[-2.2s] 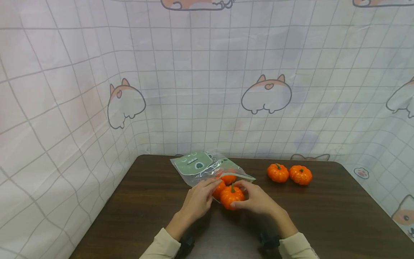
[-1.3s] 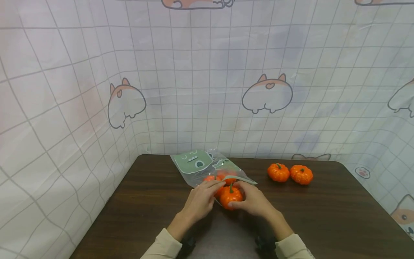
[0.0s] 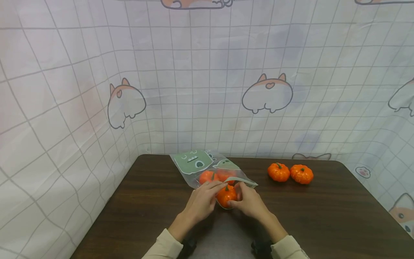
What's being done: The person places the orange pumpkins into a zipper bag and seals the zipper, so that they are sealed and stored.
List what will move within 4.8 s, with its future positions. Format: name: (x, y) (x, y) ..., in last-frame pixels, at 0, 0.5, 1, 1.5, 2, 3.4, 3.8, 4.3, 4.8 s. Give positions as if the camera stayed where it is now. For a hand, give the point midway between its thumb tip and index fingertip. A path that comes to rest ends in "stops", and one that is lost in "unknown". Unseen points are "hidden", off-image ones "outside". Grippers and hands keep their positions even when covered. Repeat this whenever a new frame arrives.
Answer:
right hand: (229, 194) (226, 193) (223, 193) (230, 194) (247, 181) (276, 168) (272, 163) (271, 168) (268, 173)

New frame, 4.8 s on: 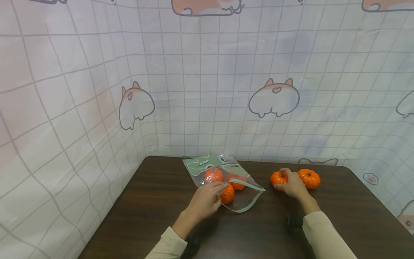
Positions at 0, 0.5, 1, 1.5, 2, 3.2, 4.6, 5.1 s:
small orange pumpkin: (279, 179) (280, 181) (278, 181) (279, 182) (280, 188) (271, 194) (245, 204) (244, 202)
right hand: (274, 176) (275, 178) (272, 177) (273, 180) (274, 185) (266, 192) (240, 201) (240, 200)

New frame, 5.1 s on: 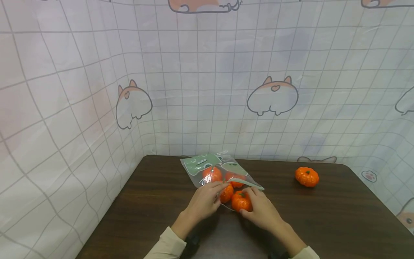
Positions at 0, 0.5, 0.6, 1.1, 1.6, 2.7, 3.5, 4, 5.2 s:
small orange pumpkin: (225, 192) (225, 192) (225, 192) (223, 190) (221, 188) (218, 186) stops
small orange pumpkin: (243, 201) (243, 200) (243, 199) (242, 195) (239, 192) (238, 190) (236, 185) (234, 182) (238, 185)
small orange pumpkin: (212, 175) (212, 175) (212, 175) (212, 175) (207, 174) (205, 174) (204, 174) (202, 174) (207, 172)
small orange pumpkin: (235, 179) (235, 179) (235, 179) (235, 179) (232, 176) (229, 173) (223, 171) (219, 168) (226, 170)
right hand: (238, 199) (239, 197) (240, 197) (242, 196) (239, 196) (236, 194) (233, 194) (231, 194) (286, 168)

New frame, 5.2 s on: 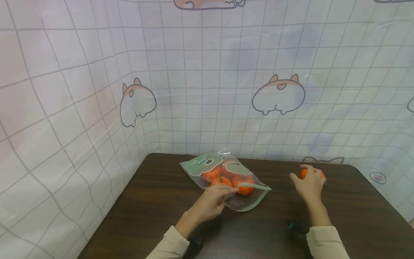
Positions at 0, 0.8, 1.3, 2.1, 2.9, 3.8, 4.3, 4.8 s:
small orange pumpkin: (312, 176) (313, 177) (311, 179) (309, 183) (307, 184) (290, 175) (283, 173) (269, 178)
right hand: (292, 169) (304, 176) (301, 178) (306, 181) (303, 180) (287, 171) (281, 168) (267, 175)

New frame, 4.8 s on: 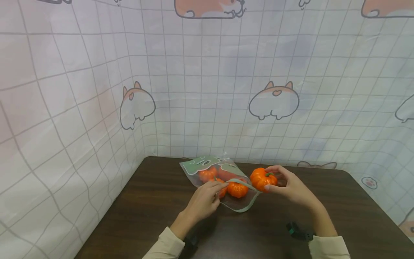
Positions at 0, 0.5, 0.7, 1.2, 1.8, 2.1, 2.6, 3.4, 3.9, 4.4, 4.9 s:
small orange pumpkin: (237, 188) (237, 188) (237, 188) (237, 188) (237, 188) (237, 188) (237, 183) (238, 180) stops
small orange pumpkin: (264, 180) (252, 192) (247, 198) (240, 203) (238, 201) (236, 201) (233, 199) (232, 196) stops
right hand: (262, 177) (250, 189) (247, 193) (238, 199) (236, 195) (234, 195) (233, 195) (231, 191) (233, 192) (234, 194) (246, 191)

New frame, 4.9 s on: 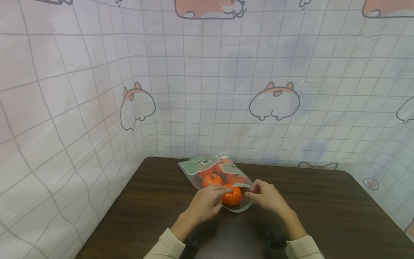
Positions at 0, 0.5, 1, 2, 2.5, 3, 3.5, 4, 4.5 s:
small orange pumpkin: (212, 182) (213, 183) (217, 184) (221, 185) stops
small orange pumpkin: (231, 195) (232, 195) (237, 193) (242, 190) stops
left hand: (225, 192) (227, 197) (231, 202) (230, 207) (231, 204) (231, 202) stops
right hand: (247, 191) (250, 188) (257, 183) (247, 194) (237, 209) (237, 204) (238, 203) (242, 201) (245, 200)

